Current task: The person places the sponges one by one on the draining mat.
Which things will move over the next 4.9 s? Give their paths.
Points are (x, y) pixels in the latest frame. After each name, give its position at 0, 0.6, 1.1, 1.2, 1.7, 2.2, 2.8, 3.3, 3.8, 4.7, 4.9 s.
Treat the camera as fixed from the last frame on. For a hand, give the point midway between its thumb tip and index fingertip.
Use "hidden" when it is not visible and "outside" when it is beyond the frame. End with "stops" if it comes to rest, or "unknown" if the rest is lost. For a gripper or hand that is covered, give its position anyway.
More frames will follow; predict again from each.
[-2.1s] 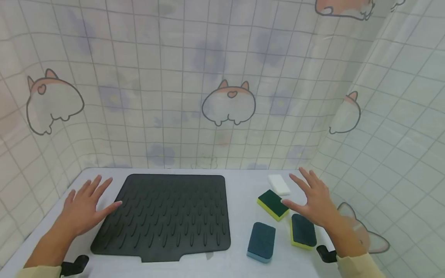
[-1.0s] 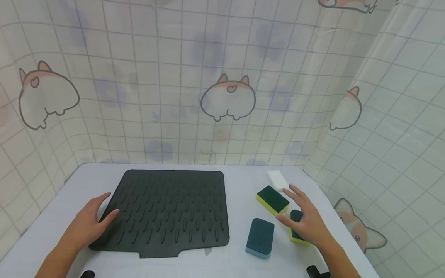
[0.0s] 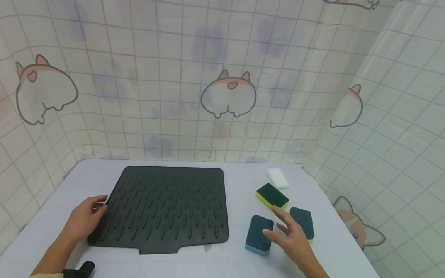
blue sponge with teal scouring top: (259, 235) (259, 235) (259, 235) (259, 235) (259, 234) (259, 234) (259, 234) (259, 234) (255, 232) (248, 227) (246, 226)
right hand: (265, 212) (262, 220) (260, 224) (260, 225) (260, 228) (261, 229) (261, 229) (260, 228) (257, 226) (250, 220) (249, 219)

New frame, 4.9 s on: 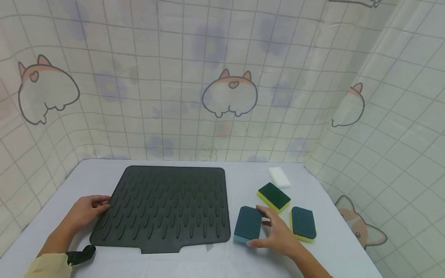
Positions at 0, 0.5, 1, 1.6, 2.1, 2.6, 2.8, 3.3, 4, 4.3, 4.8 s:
blue sponge with teal scouring top: (248, 225) (243, 223) (240, 218) (235, 214) (229, 212) (223, 211) (220, 211) (214, 210) (202, 210) (199, 209) (192, 208)
right hand: (250, 219) (245, 217) (242, 213) (238, 209) (231, 207) (225, 205) (223, 205) (217, 204) (207, 203) (204, 202) (198, 201)

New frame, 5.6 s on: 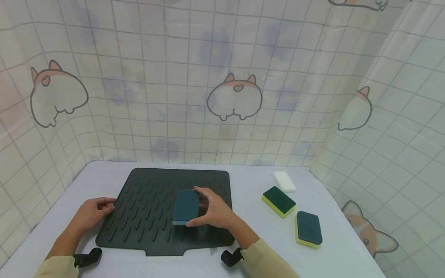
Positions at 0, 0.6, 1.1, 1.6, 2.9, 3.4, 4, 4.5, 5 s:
blue sponge with teal scouring top: (186, 208) (178, 209) (174, 208) (169, 208) (157, 210) (153, 210) (149, 210) (143, 210) (141, 211)
right hand: (192, 201) (185, 202) (181, 201) (176, 202) (166, 203) (161, 203) (157, 203) (151, 203) (149, 204)

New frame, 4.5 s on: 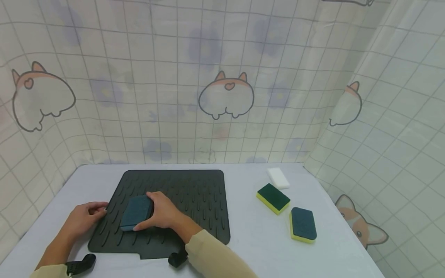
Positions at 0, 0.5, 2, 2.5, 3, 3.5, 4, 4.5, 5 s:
right hand: (145, 206) (143, 206) (146, 207) (149, 205) (153, 203) (158, 203) (163, 200) (169, 198) (175, 196)

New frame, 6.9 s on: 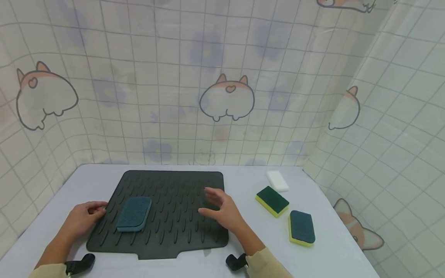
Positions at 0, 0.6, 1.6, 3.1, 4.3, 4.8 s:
right hand: (203, 196) (213, 198) (231, 201) (262, 206) (291, 205) (299, 211)

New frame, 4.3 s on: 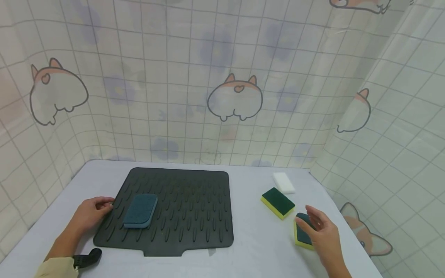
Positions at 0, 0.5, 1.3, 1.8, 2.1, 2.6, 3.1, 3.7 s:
right hand: (298, 208) (305, 214) (306, 224) stops

